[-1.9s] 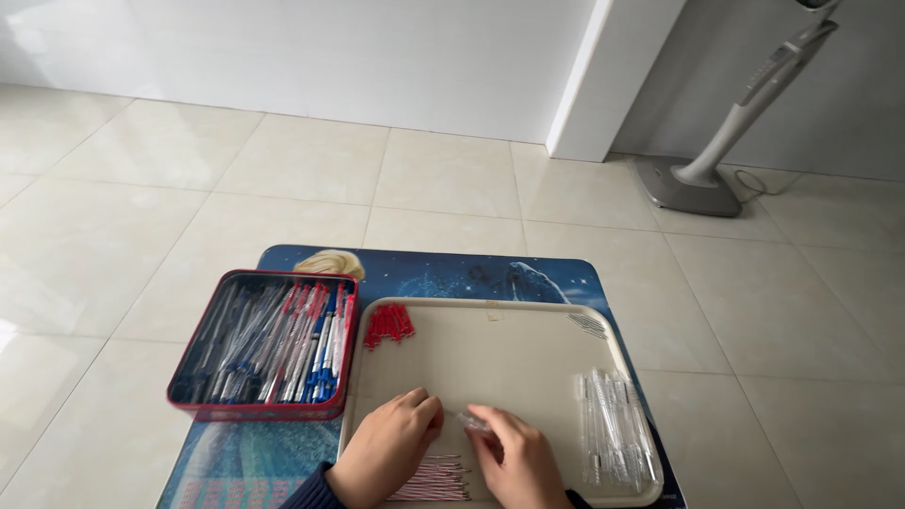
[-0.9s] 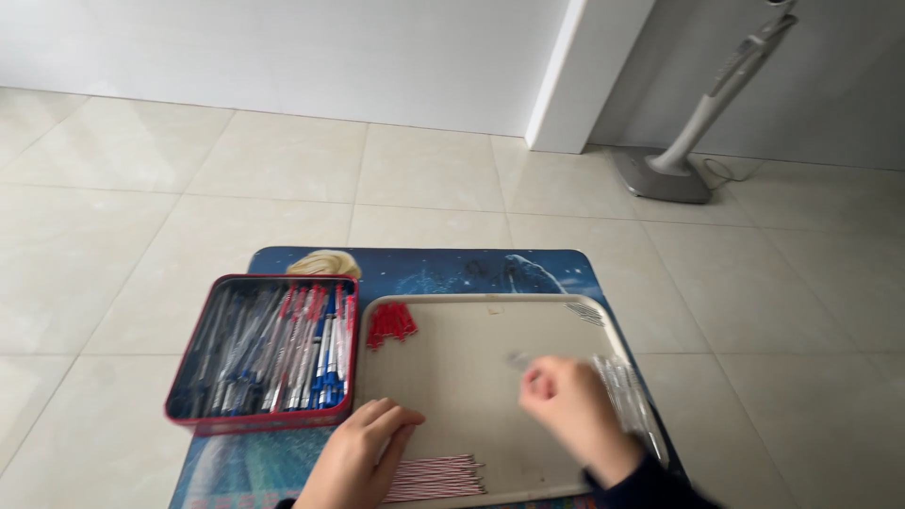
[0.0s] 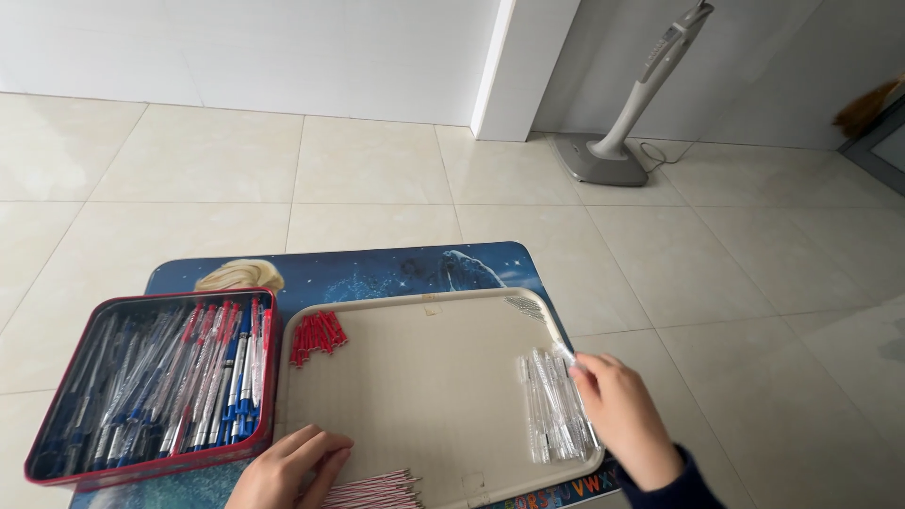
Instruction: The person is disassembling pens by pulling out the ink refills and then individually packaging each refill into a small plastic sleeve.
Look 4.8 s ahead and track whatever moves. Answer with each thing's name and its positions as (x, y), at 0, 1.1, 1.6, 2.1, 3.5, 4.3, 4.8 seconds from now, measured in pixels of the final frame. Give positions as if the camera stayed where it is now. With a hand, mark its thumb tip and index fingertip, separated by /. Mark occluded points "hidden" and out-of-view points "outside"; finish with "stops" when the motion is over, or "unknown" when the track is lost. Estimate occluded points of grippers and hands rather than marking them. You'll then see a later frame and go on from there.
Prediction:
clear pen barrel: hidden hidden (400, 435) (416, 426) (404, 414) (418, 406) (461, 425)
red pen cap: hidden hidden (351, 433) (374, 414) (343, 402) hidden hidden
red striped ink refill: hidden hidden hidden hidden hidden (394, 408) (386, 434)
left hand: (339, 459)/(347, 458) (204, 364)/(200, 365) (392, 454)/(393, 442) (353, 423)/(355, 416) (321, 399)/(324, 408) (369, 401)/(380, 387) (342, 453)/(357, 447)
right hand: (577, 374)/(572, 366) (421, 442)/(415, 439) (393, 443)/(387, 412) (408, 436)/(398, 410) (409, 431)/(402, 410) (425, 422)/(405, 412) (491, 429)/(472, 427)

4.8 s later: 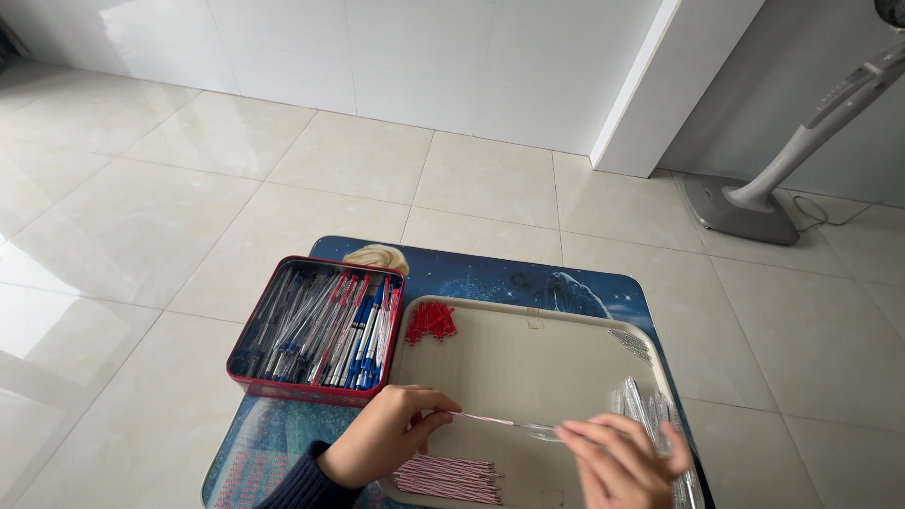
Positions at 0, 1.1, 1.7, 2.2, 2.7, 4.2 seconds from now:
clear pen barrel: (552, 434) (479, 386) (625, 342) (680, 372) (673, 427) hidden
red striped ink refill: (484, 418) (453, 465) hidden hidden hidden hidden
left hand: (444, 423)/(456, 422) (429, 468)/(429, 471) (427, 443)/(425, 448) (428, 433)/(426, 436) (427, 437)/(427, 440) (467, 402)/(461, 398)
right hand: (582, 448)/(563, 439) (484, 400)/(488, 390) (622, 355)/(630, 362) (688, 390)/(678, 370) (672, 445)/(679, 435) (505, 412)/(497, 390)

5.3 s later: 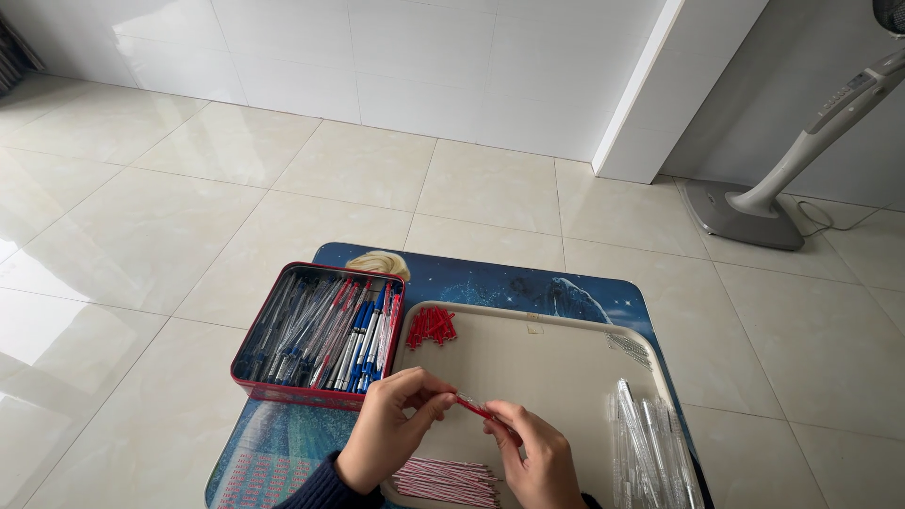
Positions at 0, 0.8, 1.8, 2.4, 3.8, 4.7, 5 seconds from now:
clear pen barrel: (501, 423) (501, 404) (543, 421) (529, 435) (678, 407) hidden hidden
red pen cap: (468, 404) (429, 328) hidden hidden hidden hidden hidden
red striped ink refill: hidden (483, 398) (470, 417) (468, 425) (455, 450) hidden hidden
left hand: (453, 405)/(452, 403) (427, 345)/(426, 345) (433, 426)/(447, 419) (436, 429)/(446, 422) (455, 456)/(450, 457) (345, 348)/(338, 337) (333, 328)/(317, 325)
right hand: (492, 434)/(490, 408) (503, 417)/(501, 403) (557, 431)/(545, 421) (510, 437)/(502, 432) (684, 414)/(680, 405) (562, 443)/(564, 426) (514, 432)/(512, 427)

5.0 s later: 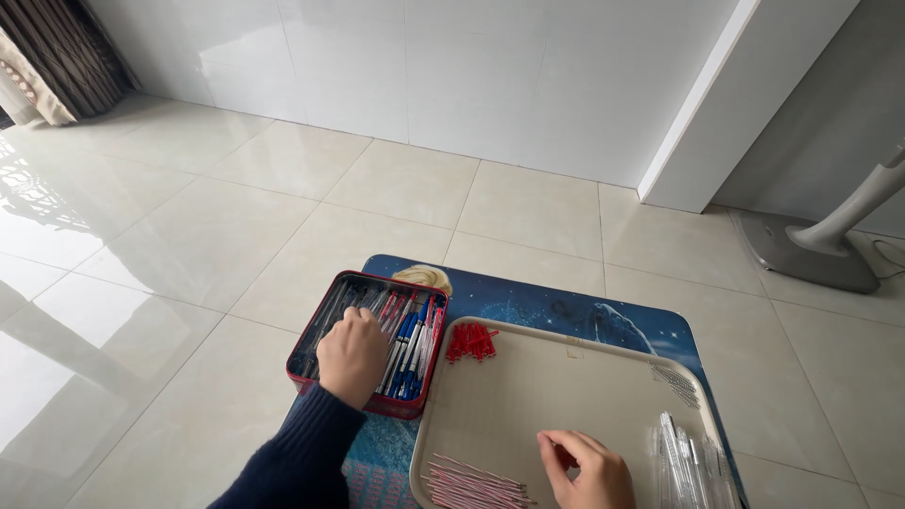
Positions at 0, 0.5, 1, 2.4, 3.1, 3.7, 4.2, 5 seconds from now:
clear pen barrel: hidden hidden (532, 415) (534, 436) (545, 422) (543, 427) (616, 422) (731, 413)
red pen cap: hidden hidden (546, 398) (497, 415) (482, 336) hidden hidden hidden
red striped ink refill: hidden hidden hidden hidden (526, 410) (513, 425) (517, 440) (502, 465)
left hand: (377, 332)/(362, 328) (376, 335)/(368, 346) (511, 443)/(506, 439) (481, 408)/(476, 417) (471, 353)/(474, 347) (491, 434)/(502, 430) (484, 445)/(494, 441) (490, 473)/(491, 465)
right hand: (548, 452)/(546, 447) (548, 447)/(547, 452) (526, 439)/(535, 427) (524, 446)/(529, 435) (543, 434)/(541, 414) (548, 439)/(529, 427) (608, 466)/(601, 431) (707, 417)/(711, 411)

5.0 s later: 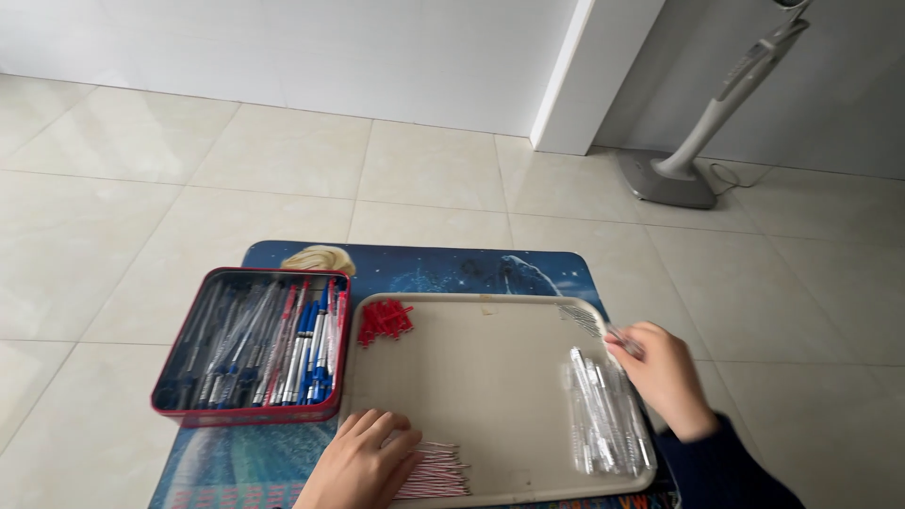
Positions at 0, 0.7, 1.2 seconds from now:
clear pen barrel: (625, 344) (623, 359) (611, 390)
right hand: (606, 351)/(609, 345) (627, 371)/(617, 368) (608, 403)/(623, 401)

